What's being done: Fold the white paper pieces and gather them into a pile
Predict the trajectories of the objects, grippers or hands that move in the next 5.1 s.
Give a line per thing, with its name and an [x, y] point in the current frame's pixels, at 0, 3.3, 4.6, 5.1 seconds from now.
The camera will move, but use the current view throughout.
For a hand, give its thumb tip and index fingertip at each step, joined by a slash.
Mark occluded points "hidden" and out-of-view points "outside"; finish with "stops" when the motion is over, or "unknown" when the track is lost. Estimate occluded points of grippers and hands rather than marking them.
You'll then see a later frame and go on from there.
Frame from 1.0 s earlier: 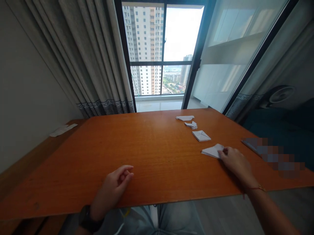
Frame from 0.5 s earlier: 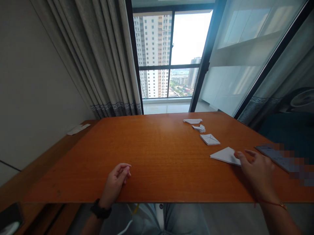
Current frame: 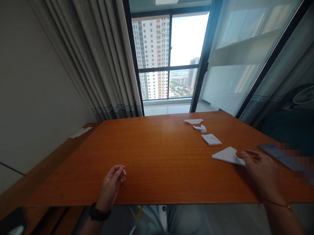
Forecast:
right hand: [244, 153]/[245, 153] [235, 154]/[238, 154] stops

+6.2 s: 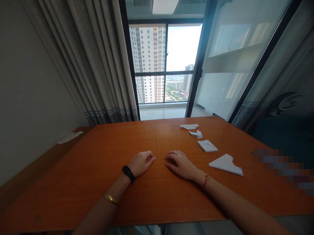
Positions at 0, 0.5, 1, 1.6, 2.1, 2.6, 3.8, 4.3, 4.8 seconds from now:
long folded white paper pieces: [189, 127] [189, 127] [189, 127] [189, 127] [189, 127] [189, 127] [189, 127] [185, 127] [168, 143]
left hand: [155, 158]/[152, 161] [151, 155]/[146, 137] [153, 158]/[148, 138] [152, 155]/[147, 137] [153, 157]/[148, 139] [153, 156]/[146, 140] [156, 165]/[157, 156] stops
right hand: [167, 164]/[166, 160] [167, 166]/[164, 155] [166, 166]/[163, 158] [167, 167]/[163, 160] [167, 167]/[163, 160] [167, 167]/[163, 160] [178, 138]/[177, 136] [186, 128]/[190, 128] unknown

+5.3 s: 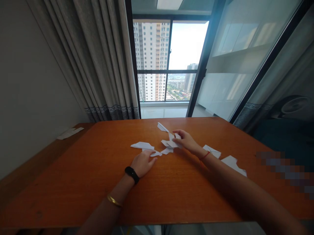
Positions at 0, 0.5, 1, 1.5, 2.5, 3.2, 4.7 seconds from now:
long folded white paper pieces: [143, 147] [135, 145] hidden hidden hidden hidden hidden
small white origami figures: [170, 143] [157, 149] [157, 149] [157, 149] hidden hidden hidden
square folded white paper: [212, 151] [202, 152] [175, 162] stops
large triangular folded white paper: [233, 164] [233, 164] [233, 164] [233, 164] [172, 148] hidden hidden
left hand: [156, 158]/[156, 153] [150, 153]/[139, 141] [157, 155]/[144, 136] [149, 149]/[142, 135] [159, 157]/[158, 147] [151, 147]/[143, 139] [147, 146]/[143, 140]
right hand: [174, 139]/[173, 132] [202, 153]/[204, 146] [164, 131]/[167, 127] [158, 134]/[160, 132] [177, 143]/[176, 141] [186, 142]/[186, 140] [172, 143]/[172, 138]

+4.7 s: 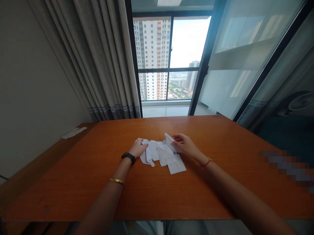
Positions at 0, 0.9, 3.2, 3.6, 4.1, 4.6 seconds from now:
pile of folded white papers: [159, 153] [160, 153] hidden [119, 134] stops
left hand: [148, 145]/[144, 139] [154, 140]/[150, 133] unknown
right hand: [173, 142]/[173, 137] [171, 149]/[171, 138] [180, 156]/[176, 154] [179, 156]/[175, 146] [176, 155]/[173, 147] [175, 156]/[172, 151]

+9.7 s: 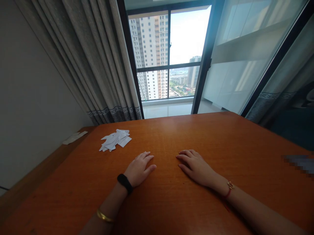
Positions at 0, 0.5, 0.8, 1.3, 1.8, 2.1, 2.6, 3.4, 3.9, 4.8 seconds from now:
pile of folded white papers: [116, 140] [116, 140] [116, 140] [116, 140] [116, 140] [116, 140] [119, 140] [137, 149] [135, 153] [135, 153]
tapered folded white paper: hidden hidden hidden hidden hidden hidden hidden hidden [155, 147] [173, 157]
left hand: [155, 166]/[154, 157] [156, 166]/[155, 157] [155, 166]/[154, 157] [156, 166]/[154, 157] [155, 166]/[154, 157] [154, 158]/[153, 153] [128, 139]/[119, 134] [139, 150]/[141, 147] [153, 147]/[151, 148] [153, 138]/[148, 137]
right hand: [181, 165]/[176, 158] [181, 164]/[176, 158] [180, 164]/[176, 158] [181, 164]/[176, 158] [181, 164]/[176, 158] [181, 164]/[177, 158] [180, 164]/[176, 158] [180, 165]/[176, 158] [175, 165]/[173, 154] [183, 157]/[179, 155]

